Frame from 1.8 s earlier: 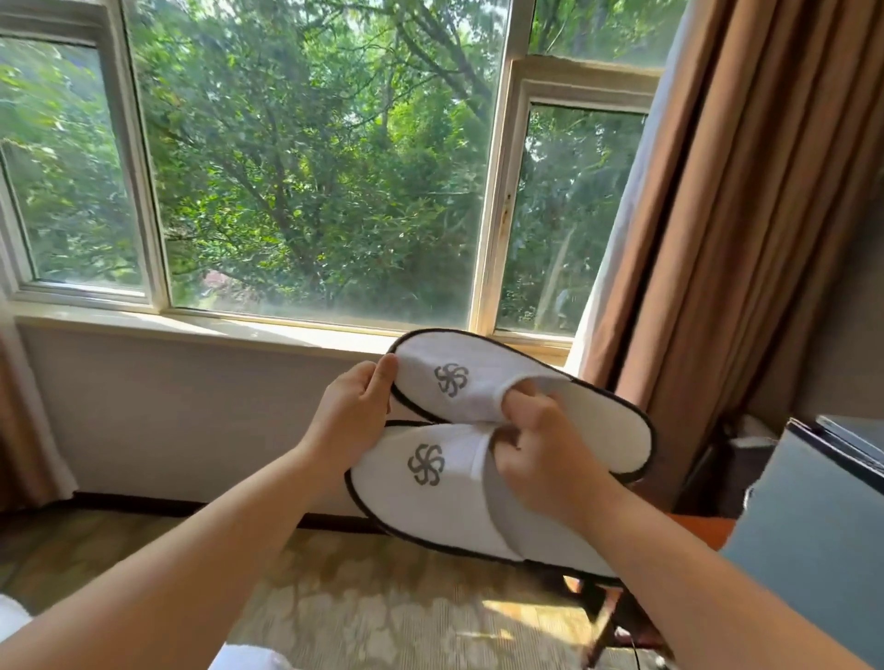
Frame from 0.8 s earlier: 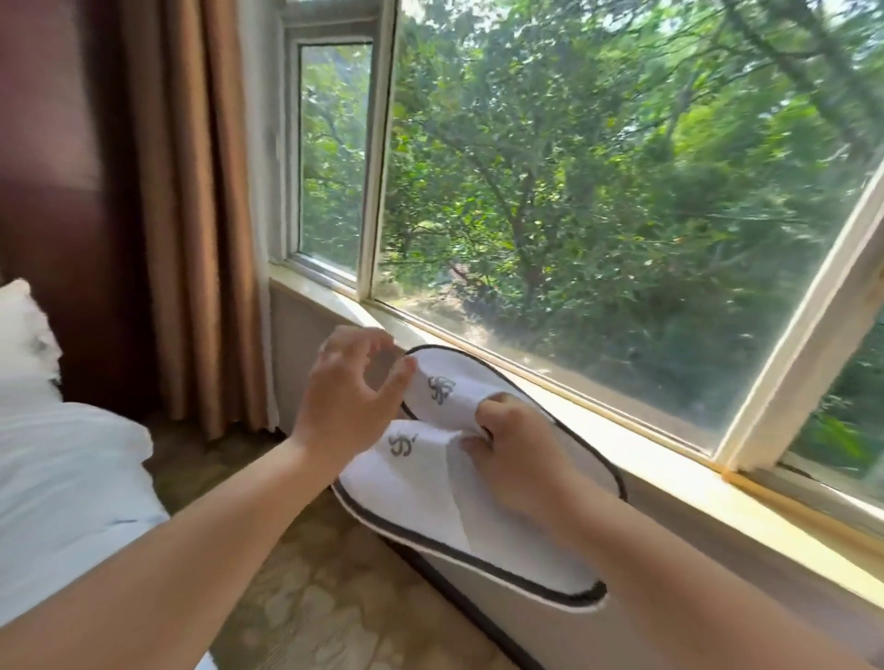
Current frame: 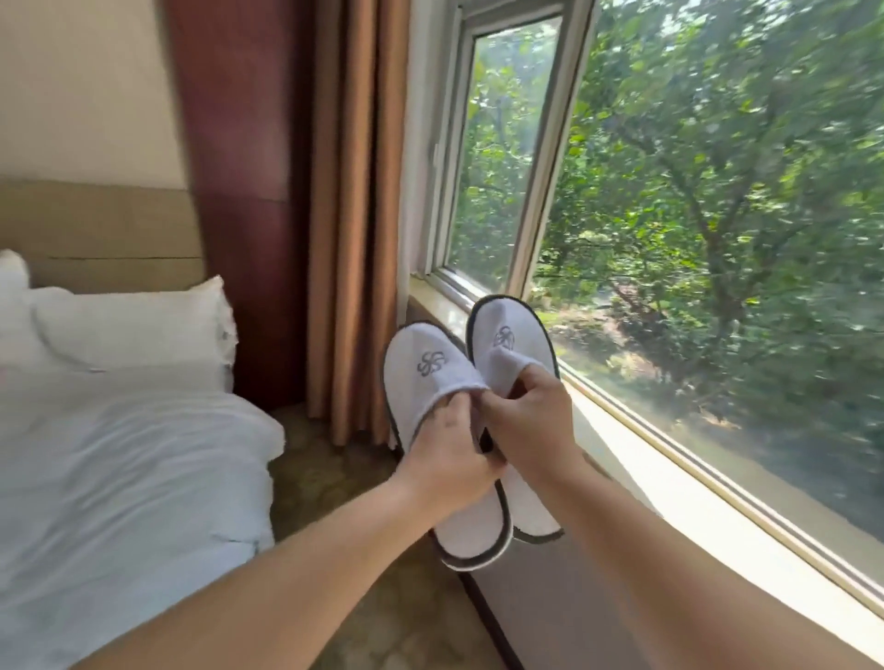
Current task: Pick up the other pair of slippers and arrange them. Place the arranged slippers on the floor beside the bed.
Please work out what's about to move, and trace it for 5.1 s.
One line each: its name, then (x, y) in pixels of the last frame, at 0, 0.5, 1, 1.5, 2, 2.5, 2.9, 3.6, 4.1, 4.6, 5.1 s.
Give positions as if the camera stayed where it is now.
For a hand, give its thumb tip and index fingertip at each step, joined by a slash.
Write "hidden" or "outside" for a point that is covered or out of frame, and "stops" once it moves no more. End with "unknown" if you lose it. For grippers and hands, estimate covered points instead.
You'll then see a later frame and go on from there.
pair of white slippers with dark trim: (472, 421) (408, 374) (340, 421) (287, 448) (260, 524) (311, 609) (327, 669) outside outside stops
left hand: (511, 445)/(495, 393) (434, 378)/(412, 369) (344, 430)/(335, 422) (286, 457)/(279, 450) (263, 517)/(246, 515) (301, 613)/(298, 613) (326, 658)/(332, 658) outside outside outside outside
right hand: (480, 394)/(503, 401) (429, 371)/(429, 370) (361, 423)/(350, 424) (329, 382)/(323, 389) (299, 464)/(294, 475) (310, 605)/(301, 607) (345, 650)/(328, 667) outside outside outside (307, 648)/(320, 649)

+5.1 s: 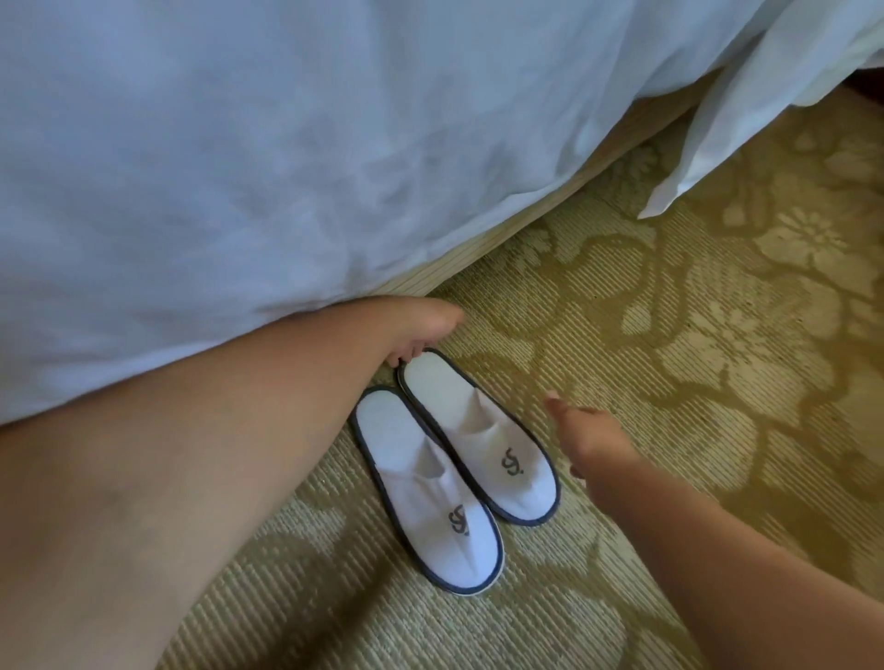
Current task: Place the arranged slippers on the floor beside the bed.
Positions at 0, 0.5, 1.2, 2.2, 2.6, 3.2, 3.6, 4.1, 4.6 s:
left hand: (465, 323)/(433, 339) (465, 310)/(426, 324) (462, 320)/(430, 328) (458, 319)/(420, 325) (438, 346)/(385, 352) (434, 349)/(386, 358) (435, 346)/(385, 355) (435, 341)/(386, 354) (435, 338)/(393, 345)
right hand: (548, 392)/(556, 423) (584, 423)/(567, 489) (565, 443)/(546, 497) (570, 467)/(536, 514) (537, 491)/(517, 554) (524, 501)/(492, 565) (530, 504)/(495, 560) (526, 497)/(487, 554) (519, 497)/(486, 548)

